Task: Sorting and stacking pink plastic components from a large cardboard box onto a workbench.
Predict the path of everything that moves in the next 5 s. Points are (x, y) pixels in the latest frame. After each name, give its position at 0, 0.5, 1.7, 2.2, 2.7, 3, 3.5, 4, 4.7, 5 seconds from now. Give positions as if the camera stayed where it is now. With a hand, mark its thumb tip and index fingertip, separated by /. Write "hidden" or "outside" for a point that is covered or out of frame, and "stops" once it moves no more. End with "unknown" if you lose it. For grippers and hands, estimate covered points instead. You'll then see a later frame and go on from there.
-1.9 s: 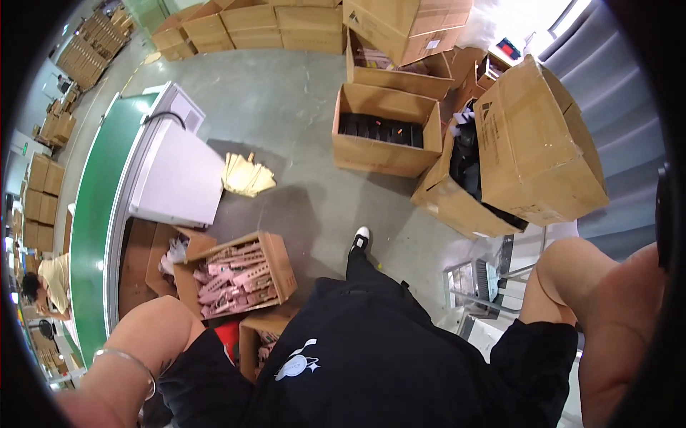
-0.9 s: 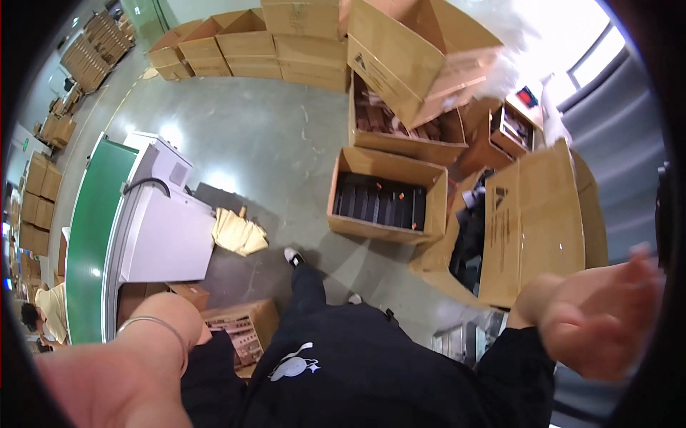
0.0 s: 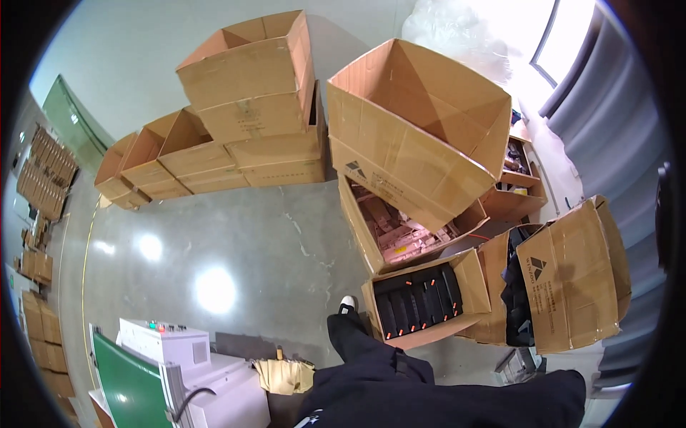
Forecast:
empty cardboard box: (416, 128) (416, 128) (416, 101) (211, 73) (103, 96) (135, 95) (175, 94) (175, 94) hidden hidden
large cardboard box of pink parts: (405, 230) (405, 230) (405, 230) (405, 230) (405, 230) (405, 230) (405, 230) (405, 230) (403, 190) (389, 198)
left hand: (268, 392)/(268, 387) (253, 356)/(259, 355) unknown
right hand: (436, 368)/(436, 362) (445, 355)/(451, 351) outside unknown

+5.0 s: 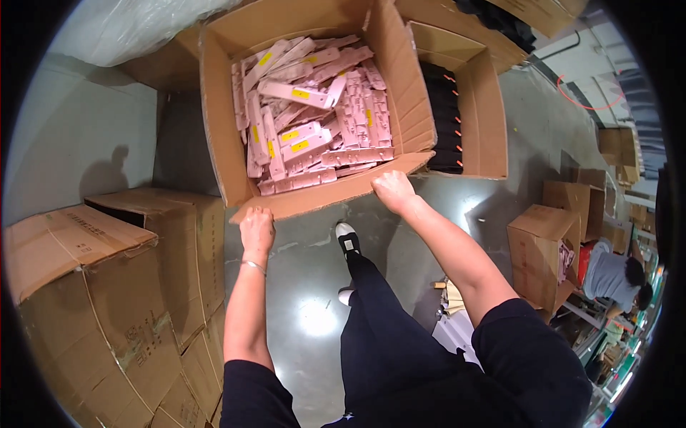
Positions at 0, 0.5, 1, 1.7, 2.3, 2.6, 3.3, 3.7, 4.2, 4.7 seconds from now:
large cardboard box of pink parts: (316, 112) (346, 217) (355, 182) (386, 297) (338, 205) (329, 187) (568, 209) (633, 157) (594, 224) (603, 215)
left hand: (266, 219)/(267, 220) (346, 319)/(346, 319) (373, 316)/(374, 314) (412, 285)/(411, 286) (411, 288)/(412, 289) (425, 285)/(424, 285) (484, 200)/(483, 198) (535, 194)/(528, 194) (565, 188)/(557, 193) (585, 181)/(578, 182)
right hand: (380, 188)/(383, 189) (407, 243)/(408, 241) (425, 252)/(426, 251) (436, 219)/(437, 215) (438, 216)/(437, 213) (442, 202)/(443, 202) (475, 128)/(472, 127) (518, 134)/(513, 132) (561, 150)/(559, 146) (573, 149)/(572, 146)

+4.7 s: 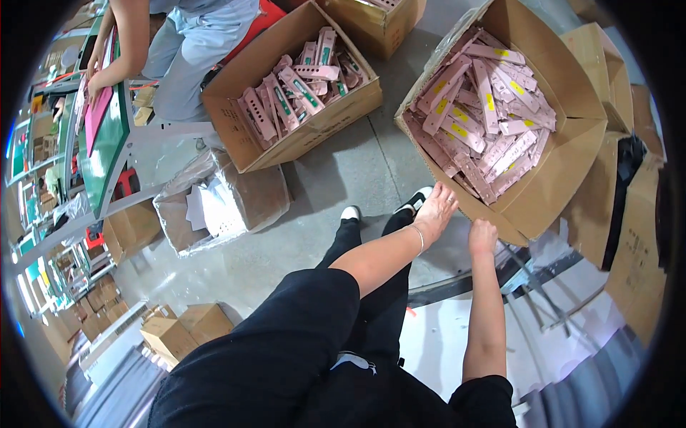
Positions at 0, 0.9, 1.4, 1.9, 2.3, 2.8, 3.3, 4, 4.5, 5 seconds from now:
large cardboard box of pink parts: (498, 120) (398, 234) (311, 292) (251, 304) (230, 304) (207, 291) (193, 279) (165, 280) (149, 277) (140, 279)
left hand: (438, 219)/(451, 193) (303, 303)/(316, 293) (253, 309)/(261, 305) (220, 312)/(226, 309) (162, 310)/(161, 305) (170, 331)/(172, 328) (177, 335)/(181, 334) (154, 317)/(157, 316) (153, 318)/(155, 318) (134, 301)/(136, 299)
right hand: (475, 222)/(477, 226) (342, 310)/(343, 311) (279, 317)/(281, 319) (235, 305)/(239, 307) (228, 311)/(231, 312) (201, 290)/(205, 290) (183, 287)/(186, 285) (168, 288)/(171, 287) (156, 288)/(157, 286) (152, 285)/(155, 284)

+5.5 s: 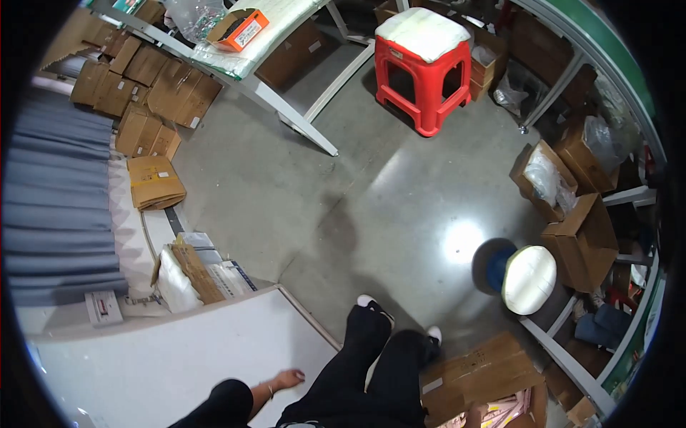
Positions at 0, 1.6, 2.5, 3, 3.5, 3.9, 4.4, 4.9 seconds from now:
large cardboard box of pink parts: (485, 391) hidden hidden (249, 29) stops
red stool with white padded seat: (423, 64) (423, 64) (442, 66) (453, 67) (474, 105) (496, 153) stops
left hand: (305, 376)/(303, 374) outside outside outside outside outside outside outside
right hand: (474, 398)/(475, 402) (455, 76)/(457, 79) unknown

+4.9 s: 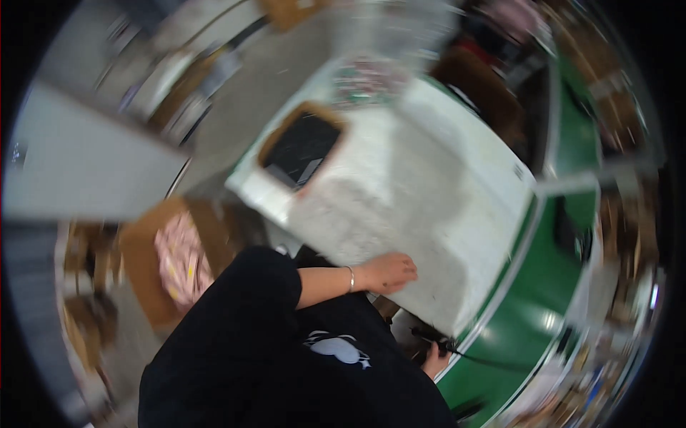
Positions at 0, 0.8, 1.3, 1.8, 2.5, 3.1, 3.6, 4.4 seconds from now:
large cardboard box of pink parts: (188, 262) (177, 262) (203, 261) (228, 259) stops
bundle of pink plastic parts: hidden hidden hidden hidden (215, 270) (227, 280) (225, 281) (223, 272)
left hand: (401, 283)/(410, 278) (215, 301)/(202, 307) (224, 313)/(226, 315) (209, 287)/(199, 293) (227, 280)/(226, 289) (233, 289)/(232, 296) (236, 284)/(233, 293) (225, 275)/(225, 278)
right hand: (435, 344)/(439, 342) (227, 230)/(219, 229) (233, 218)/(234, 217) (231, 257)/(231, 254) (222, 263)/(213, 254) (231, 281)/(226, 268) (231, 281)/(225, 270) (227, 277)/(227, 270)

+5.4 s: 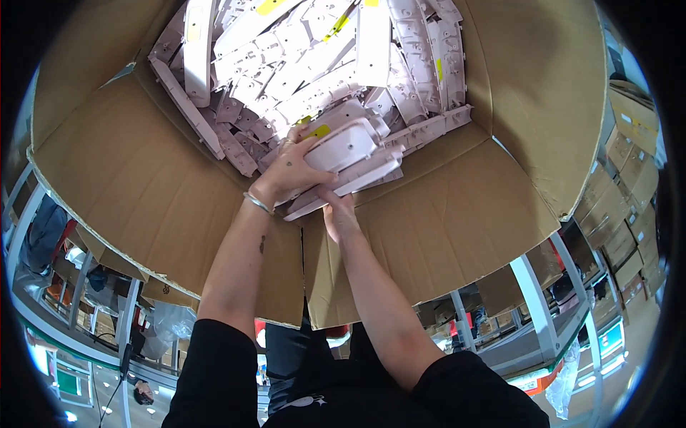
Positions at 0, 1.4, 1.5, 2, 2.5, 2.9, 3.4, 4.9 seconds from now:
bundle of pink plastic parts: (343, 155) (323, 161) (317, 164) (434, 147) (429, 133) (428, 130) (564, 350) (493, 386)
left hand: (329, 181)/(320, 140) (320, 165)/(311, 138) (315, 171)/(306, 140) (454, 145)/(444, 121) (456, 133)/(447, 110) (443, 121)/(437, 107) unknown
right hand: (321, 187)/(331, 169) (328, 173)/(325, 152) (326, 178)/(322, 152) (463, 155)/(435, 140) (456, 141)/(428, 126) (443, 129)/(425, 122) unknown

